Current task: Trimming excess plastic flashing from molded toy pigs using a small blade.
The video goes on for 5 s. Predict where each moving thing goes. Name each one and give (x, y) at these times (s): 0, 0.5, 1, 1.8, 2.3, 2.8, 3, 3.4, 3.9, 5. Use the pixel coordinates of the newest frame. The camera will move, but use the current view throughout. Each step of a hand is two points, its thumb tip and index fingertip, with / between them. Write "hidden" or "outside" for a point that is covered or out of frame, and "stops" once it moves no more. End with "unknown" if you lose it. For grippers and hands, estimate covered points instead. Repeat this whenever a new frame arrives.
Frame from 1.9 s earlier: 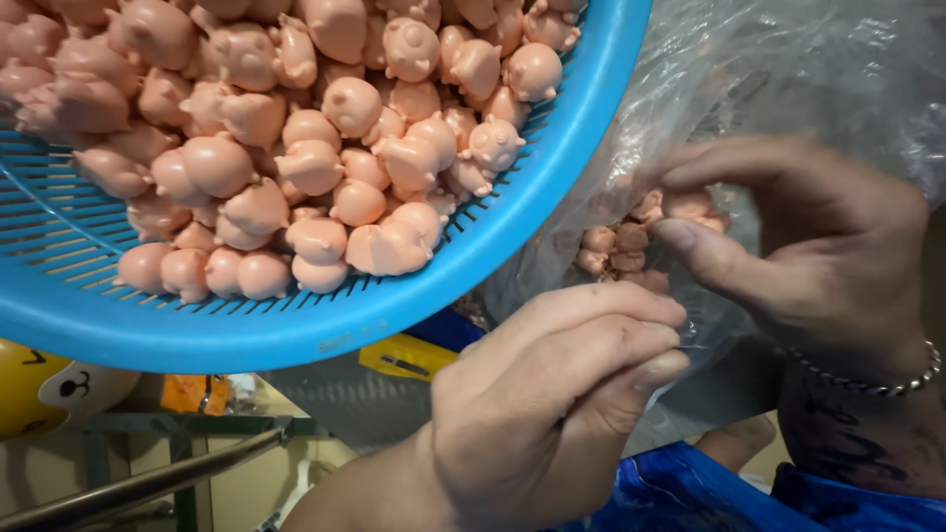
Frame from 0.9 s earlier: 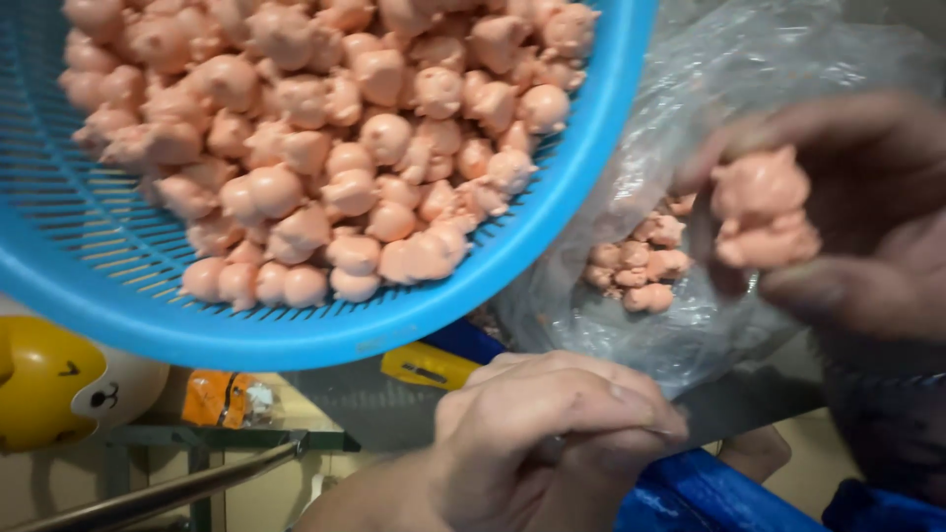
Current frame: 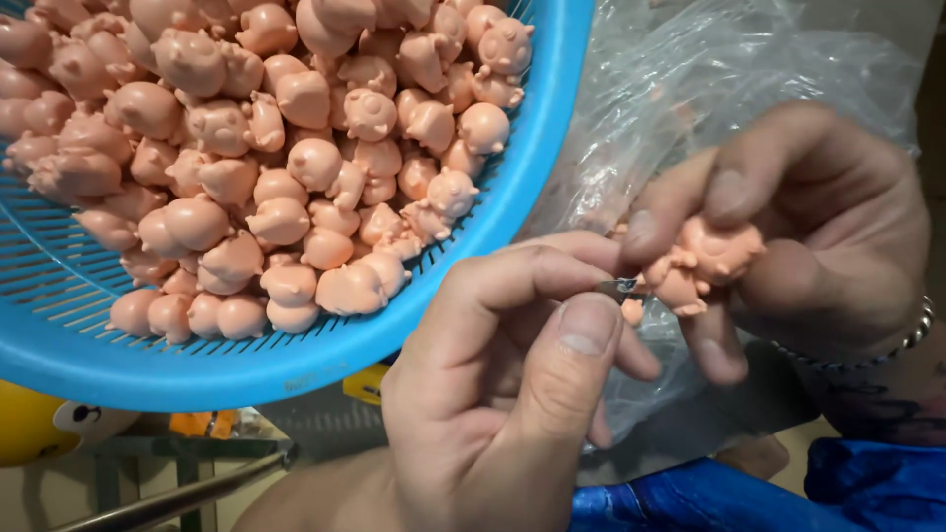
small metal blade: (622, 285) (629, 293) (628, 302) (633, 305) (653, 305) (644, 312) (643, 311) (640, 314) stops
pink toy pig: (704, 262) (693, 270) (687, 277) (685, 285) (686, 286) (676, 291) (675, 293) (673, 292) (674, 295) (677, 303)
left hand: (593, 327)/(587, 277) (596, 320)/(596, 290) (600, 328)/(606, 316) (606, 327)/(611, 309) (621, 325)/(620, 317) (618, 329)/(619, 334) stops
right hand: (783, 274)/(736, 198) (720, 308)/(698, 205) (710, 303)/(714, 217) (732, 360)/(723, 251) (698, 318)/(719, 248) (680, 326)/(733, 217) (682, 318)/(736, 210) (690, 335)/(724, 215) (689, 330)/(730, 222) (693, 317)/(723, 231)

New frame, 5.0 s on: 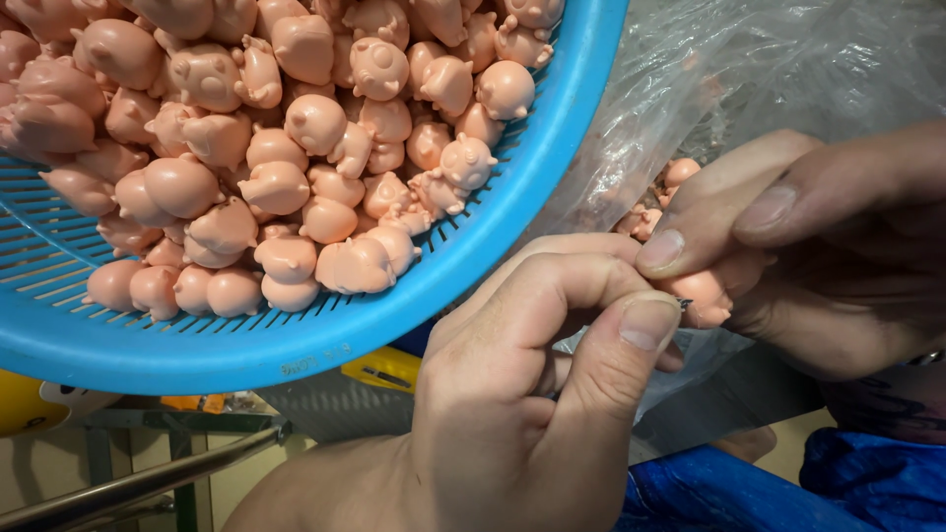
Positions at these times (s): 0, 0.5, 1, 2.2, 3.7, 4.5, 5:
small metal blade: (684, 303) (701, 322) (689, 305) (693, 310) (706, 324) (719, 332) (725, 348)
left hand: (659, 312)/(660, 325) (679, 334)/(683, 321) (664, 313)/(664, 311) (671, 318)/(669, 323) (681, 330)/(674, 326) (693, 344)/(678, 338) (694, 363)/(693, 343)
right hand: (726, 301)/(775, 204) (722, 302)/(757, 203) (720, 302)/(764, 200) (728, 311)/(770, 200) (734, 313)/(766, 205) (741, 318)/(749, 219) (767, 319)/(768, 343)

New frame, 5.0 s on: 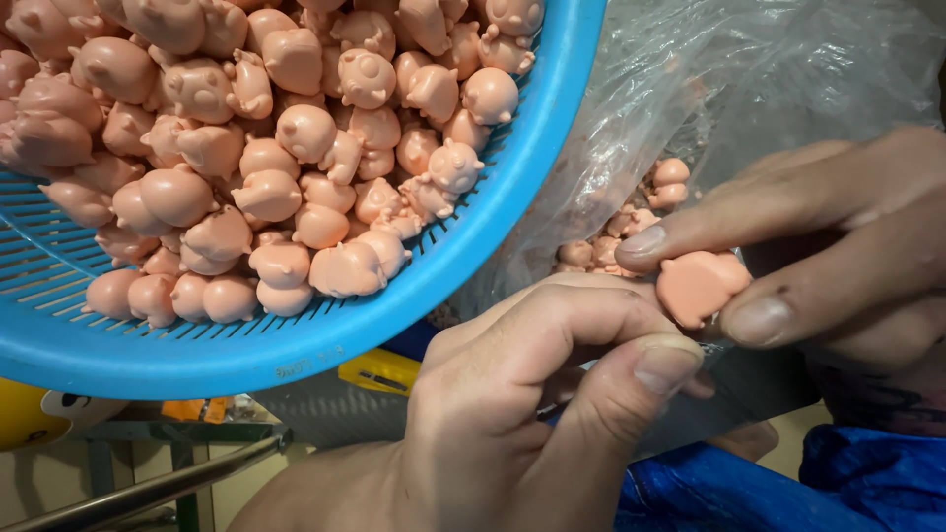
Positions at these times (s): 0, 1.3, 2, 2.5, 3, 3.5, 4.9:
small metal blade: (707, 346) (667, 304) (666, 298) (667, 299) stops
left hand: (676, 361)/(676, 341) (628, 320)/(639, 319) (634, 314)/(634, 317) (643, 313)/(640, 316) (643, 313)/(640, 316) (649, 315)/(645, 318) (648, 313)/(641, 309)
right hand: (755, 318)/(755, 341) (707, 322)/(707, 250) (696, 327)/(686, 268) (694, 329)/(686, 261) (700, 331)/(687, 260) (694, 328)/(687, 262) (700, 325)/(679, 256)

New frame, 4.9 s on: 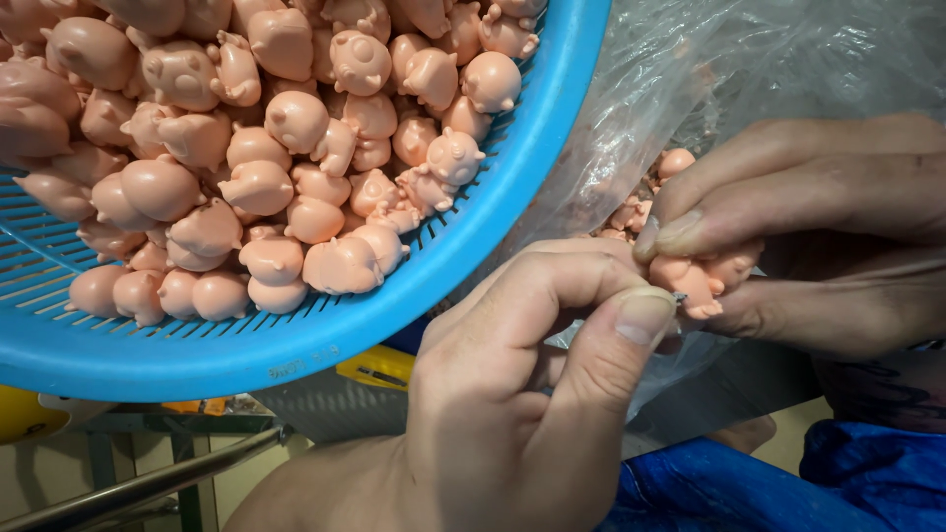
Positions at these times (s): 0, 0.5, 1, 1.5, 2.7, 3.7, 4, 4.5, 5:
small metal blade: (680, 297) (684, 303) (689, 317) (687, 323) (666, 394) (680, 318) (683, 301) (704, 304) (687, 301)
pink toy pig: (704, 275) (704, 274) (730, 273) (712, 223) hidden hidden hidden hidden hidden
pink toy pig: hidden hidden hidden hidden hidden (695, 265) (701, 272) (740, 265) (752, 282)
pink toy pig: hidden hidden hidden hidden hidden (790, 254) (793, 267) (796, 279) (800, 290)
left hand: (652, 313)/(644, 308) (659, 320)/(651, 311) (646, 336)/(661, 310) (638, 335)/(653, 314) (620, 435)/(621, 381) (647, 341)/(637, 303) (650, 332)/(652, 297) (668, 329)/(674, 312) (673, 328)/(689, 297)
right hand: (705, 320)/(684, 249) (709, 320)/(681, 247) (749, 303)/(730, 223) (730, 301)/(694, 182) unknown

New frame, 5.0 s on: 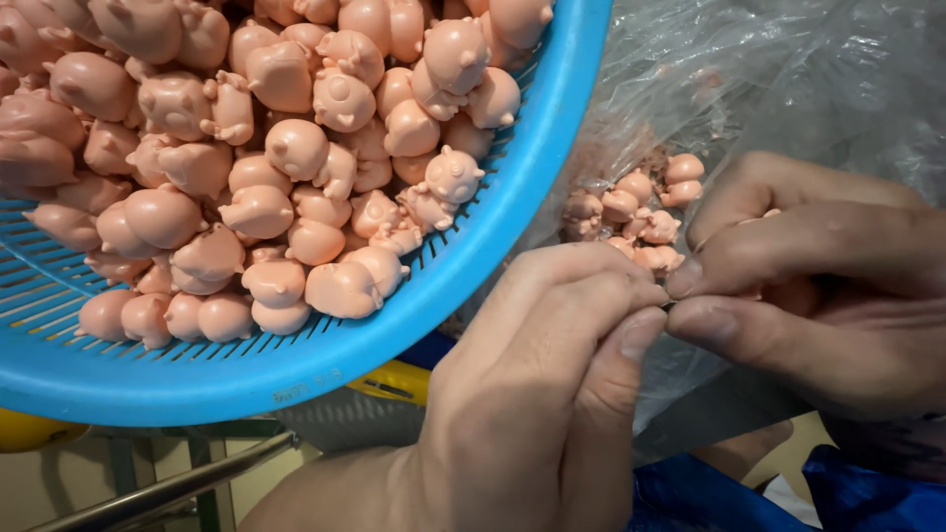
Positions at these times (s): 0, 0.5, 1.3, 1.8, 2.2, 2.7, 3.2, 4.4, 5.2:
small metal blade: (667, 306) (670, 298) (676, 301) (687, 305) (694, 308) (689, 299) (684, 289) (691, 306) (692, 308)
pink toy pig: (739, 288) (751, 302) (712, 302) (727, 298) (746, 288) (758, 263) (722, 260) (705, 295) (705, 295)
left hand: (653, 331)/(669, 303) (637, 323)/(649, 298) (634, 320)/(655, 314) (649, 324)/(660, 315) (666, 329)/(662, 308) (669, 324)/(673, 294) (655, 315)/(660, 289) (669, 320)/(673, 310) (673, 320)/(668, 315)
right hand: (702, 325)/(692, 292) (740, 341)/(731, 250) (710, 333)/(702, 267) (719, 344)/(706, 260) (728, 329)/(702, 249) (776, 297)/(674, 224) (744, 319)/(718, 205) (705, 348)/(702, 277) (700, 350)/(692, 288)

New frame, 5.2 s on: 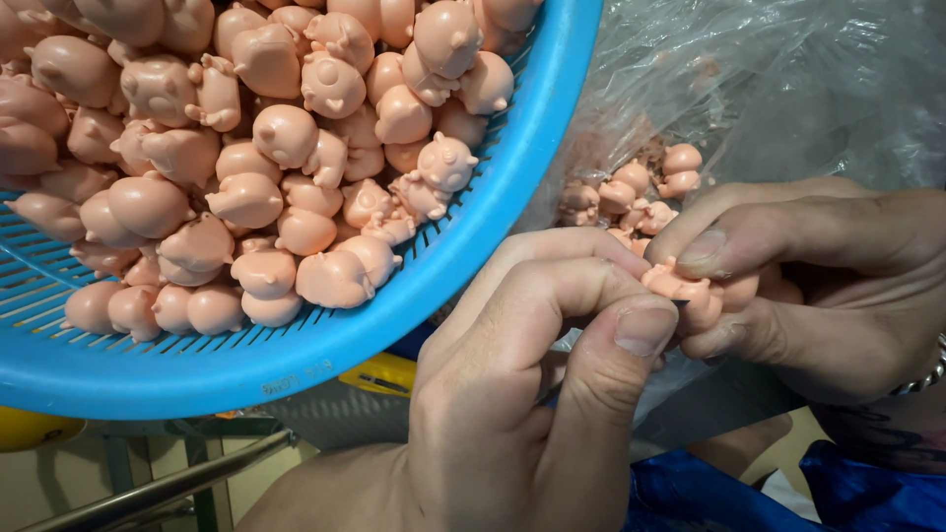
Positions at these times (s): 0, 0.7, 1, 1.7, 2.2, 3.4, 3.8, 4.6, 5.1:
small metal blade: (680, 303) (678, 304) (690, 315) (678, 307) (684, 302) (670, 304) (670, 308) (674, 313) (685, 329)
pink toy pig: (699, 290) (700, 292) (697, 289) (719, 287) (722, 281) (709, 291) stops
left hand: (660, 317)/(656, 311) (659, 321)/(660, 308) (668, 331)/(662, 310) (656, 322)/(660, 317) (656, 313)/(657, 320) (647, 323)/(645, 325) (649, 322)/(648, 327) (650, 326)/(651, 323) (664, 342)/(665, 340)
right hand: (695, 346)/(685, 282) (696, 346)/(683, 288) (696, 348)/(684, 283) (730, 353)/(710, 244) (734, 328)/(689, 244) (722, 335)/(677, 256) (717, 334)/(674, 257) (721, 339)/(677, 260) (731, 333)/(681, 256)

